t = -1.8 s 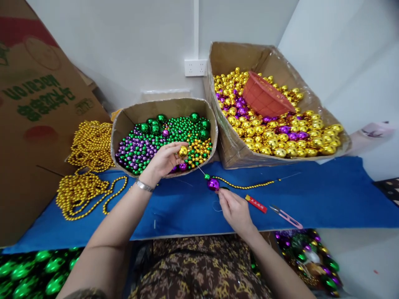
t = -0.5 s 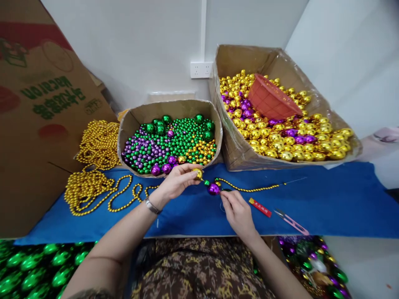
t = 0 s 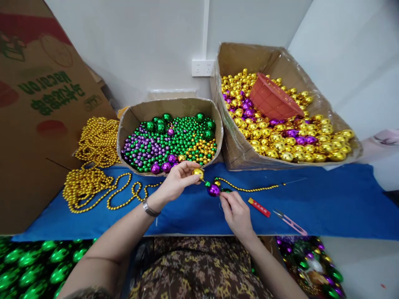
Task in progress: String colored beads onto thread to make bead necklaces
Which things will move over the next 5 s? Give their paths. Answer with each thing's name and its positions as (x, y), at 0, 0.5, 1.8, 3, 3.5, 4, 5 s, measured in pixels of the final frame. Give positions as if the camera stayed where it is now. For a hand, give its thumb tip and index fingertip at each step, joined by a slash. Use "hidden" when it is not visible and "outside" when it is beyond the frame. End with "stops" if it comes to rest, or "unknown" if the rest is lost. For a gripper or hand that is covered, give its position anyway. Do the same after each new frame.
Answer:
long threading needle: (204, 181) hidden (193, 170) (207, 176) (256, 175) (353, 173) (206, 172)
medium gold bead: (198, 174) (201, 176) (199, 177) (206, 191) hidden hidden (195, 191)
medium purple bead: (214, 190) (212, 191) (213, 192) (211, 199) hidden hidden (198, 180)
small green bead: (208, 184) (207, 185) (207, 184) hidden hidden hidden (193, 186)
small purple bead: hidden hidden (188, 163) hidden hidden hidden (203, 196)
large green bead: (160, 128) (160, 128) (160, 128) (160, 128) (160, 128) (160, 128) (178, 138)
left hand: (200, 175)/(201, 166) (202, 180)/(206, 170) (187, 161)/(187, 161) (209, 167)/(206, 167) (219, 201)/(223, 197) (196, 193)/(202, 181) (175, 133)/(179, 128)
right hand: (223, 197)/(218, 194) (219, 197)/(216, 191) (220, 196)/(219, 189) (212, 187)/(207, 183) (229, 179)/(222, 181) (337, 179)/(327, 181) (220, 193)/(213, 188)

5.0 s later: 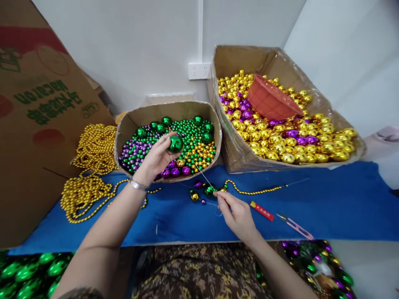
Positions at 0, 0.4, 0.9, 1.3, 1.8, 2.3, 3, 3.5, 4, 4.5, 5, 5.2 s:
long threading needle: (204, 177) (205, 181) (202, 188) (203, 188) (203, 187) (206, 189) (200, 180) (206, 176) (207, 176) (204, 178) (204, 180) (204, 183)
large green bead: (175, 144) (187, 164) (181, 165) (183, 167) (183, 168) (189, 172) (208, 190) (216, 189) (215, 189) (213, 190) (213, 191) (213, 195)
small gold bead: hidden hidden hidden hidden hidden hidden hidden hidden (198, 165) (196, 167) (197, 169) (197, 176)
left hand: (171, 139)/(176, 133) (186, 163)/(190, 154) (172, 155)/(189, 160) (173, 157)/(188, 164) (173, 159)/(188, 165) (178, 163)/(193, 166) (193, 180)/(204, 172) (201, 165)/(203, 167) (196, 162)/(200, 161) (195, 164)/(194, 165) (196, 167)/(197, 166) (200, 176)/(198, 172)
right hand: (220, 199)/(213, 194) (222, 202)/(215, 197) (219, 206)/(212, 202) (219, 206)/(213, 202) (220, 206)/(214, 202) (219, 205)/(213, 200) (220, 203)/(215, 202) (226, 201)/(221, 201) (225, 202)/(219, 201) (223, 204)/(217, 203) stops

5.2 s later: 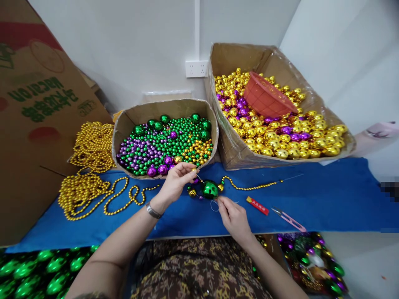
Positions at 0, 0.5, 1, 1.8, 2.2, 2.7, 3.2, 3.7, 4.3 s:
long threading needle: (201, 179) hidden hidden hidden (330, 186) (389, 208) (291, 181) (230, 180) (212, 185)
large green bead: (210, 190) (209, 202) (213, 212) hidden hidden hidden (173, 191) (173, 191) hidden
small gold bead: (194, 171) (202, 195) hidden hidden hidden hidden (183, 197) stops
medium purple bead: (173, 135) (173, 135) (173, 135) (173, 135) (173, 135) (173, 135) (173, 135) (179, 136) (193, 174)
left hand: (197, 172)/(195, 168) (202, 192)/(202, 192) (215, 201)/(219, 194) (222, 217)/(221, 215) (195, 197)/(197, 198) (182, 193)/(187, 191) (194, 160)/(192, 160) (183, 139)/(183, 135) (192, 168)/(196, 164)
right hand: (220, 202)/(215, 201) (217, 210)/(214, 211) (217, 204)/(211, 202) (246, 202)/(238, 200) (307, 195)/(296, 193) (360, 201)/(343, 196) (278, 199)/(268, 191) (243, 202)/(235, 195) (230, 206)/(223, 199)

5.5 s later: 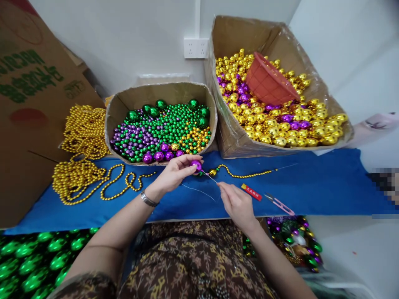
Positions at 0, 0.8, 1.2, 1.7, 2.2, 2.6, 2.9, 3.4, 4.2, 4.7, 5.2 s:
long threading needle: (211, 178) (209, 181) (203, 170) (210, 178) (210, 181) (209, 181) (208, 182) (210, 182) (207, 162) (204, 167) (204, 170)
medium purple bead: (196, 167) (195, 170) (189, 158) (196, 169) (197, 173) (196, 171) (195, 171) (204, 175) (217, 177) (214, 179) (213, 181)
small green bead: hidden hidden hidden hidden hidden hidden hidden hidden (198, 147) (197, 154) (197, 157)
left hand: (197, 167)/(201, 157) (198, 172)/(200, 161) (191, 156)/(196, 148) (200, 177)/(202, 159) (202, 181)/(203, 164) (200, 179)/(203, 161) (200, 175)/(203, 159) (202, 172)/(204, 156) (197, 145)/(201, 143) (197, 152)/(196, 151) (196, 156)/(195, 153)
right hand: (221, 189)/(216, 183) (220, 190)/(213, 186) (215, 182)/(208, 177) (219, 187)/(212, 184) (220, 189)/(213, 185) (218, 191)/(212, 190) (217, 192)/(211, 192) (219, 192)/(212, 191) (223, 187)/(218, 186) (221, 189)/(215, 187) (221, 190)/(215, 188)

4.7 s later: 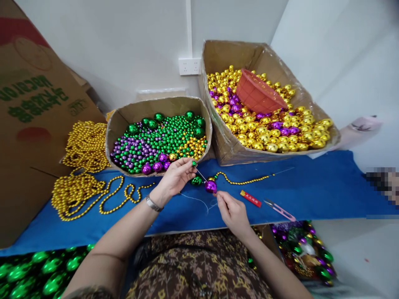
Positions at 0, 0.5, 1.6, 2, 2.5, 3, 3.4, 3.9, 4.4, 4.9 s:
long threading needle: (201, 175) (202, 178) (198, 175) (195, 174) (195, 174) (195, 172) (195, 171) (195, 170) (192, 170) (188, 169)
small green bead: (194, 164) (194, 166) (205, 182) (203, 181) (202, 181) (202, 183) (202, 184) (209, 186) (207, 186) (203, 185)
medium gold bead: (173, 157) (173, 157) (179, 160) (182, 161) (183, 163) (191, 174) (192, 176) (200, 178) (198, 178) (194, 177)
left hand: (194, 162)/(193, 161) (193, 165)/(192, 163) (176, 157)/(178, 153) (178, 157)/(184, 151) (183, 161)/(187, 154) (192, 176)/(190, 163) (195, 180)/(192, 167) (169, 147)/(170, 142) (158, 140)/(161, 140) (179, 160)/(182, 158)
right hand: (219, 197)/(213, 196) (219, 198)/(213, 196) (218, 195)/(213, 195) (216, 197)/(211, 197) (215, 197)/(210, 196) (214, 196)/(211, 198) (214, 196)/(210, 189) (218, 196)/(214, 185) stops

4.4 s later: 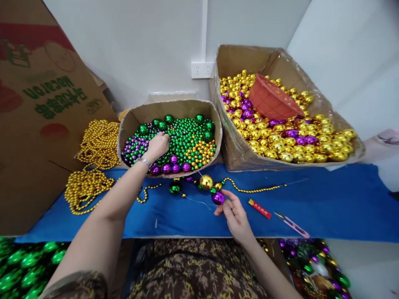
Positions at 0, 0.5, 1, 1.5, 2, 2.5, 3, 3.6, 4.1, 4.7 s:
long threading needle: (200, 174) (196, 173) (195, 176) (211, 190) (243, 182) (297, 169) (348, 175) (274, 171) (254, 174) (284, 177)
medium purple bead: (218, 198) (216, 197) (216, 197) (213, 206) (204, 211) hidden hidden (159, 194) stops
small green bead: (213, 191) (210, 190) (210, 191) (209, 203) (207, 219) hidden hidden hidden (166, 197) (166, 197)
medium gold bead: (206, 183) (202, 182) (202, 184) (208, 202) (212, 224) (218, 217) hidden hidden (173, 199) (173, 199)
small purple bead: hidden (189, 167) (194, 176) (203, 194) (216, 218) (223, 215) hidden hidden hidden hidden
left hand: (167, 142)/(170, 141) (188, 163)/(192, 162) (195, 174)/(196, 168) (210, 189)/(208, 190) (215, 190)/(219, 173) (222, 221)/(224, 203) (207, 211)/(206, 211) (195, 202)/(194, 194) (205, 219)/(204, 211) (189, 200)/(190, 193)
right hand: (225, 203)/(221, 191) (223, 202)/(220, 190) (224, 202)/(220, 191) (224, 208)/(216, 194) (224, 196)/(218, 199) (273, 193)/(264, 196) (329, 186)/(318, 188) (267, 185)/(258, 185) (249, 195)/(244, 191) (273, 190)/(267, 186)

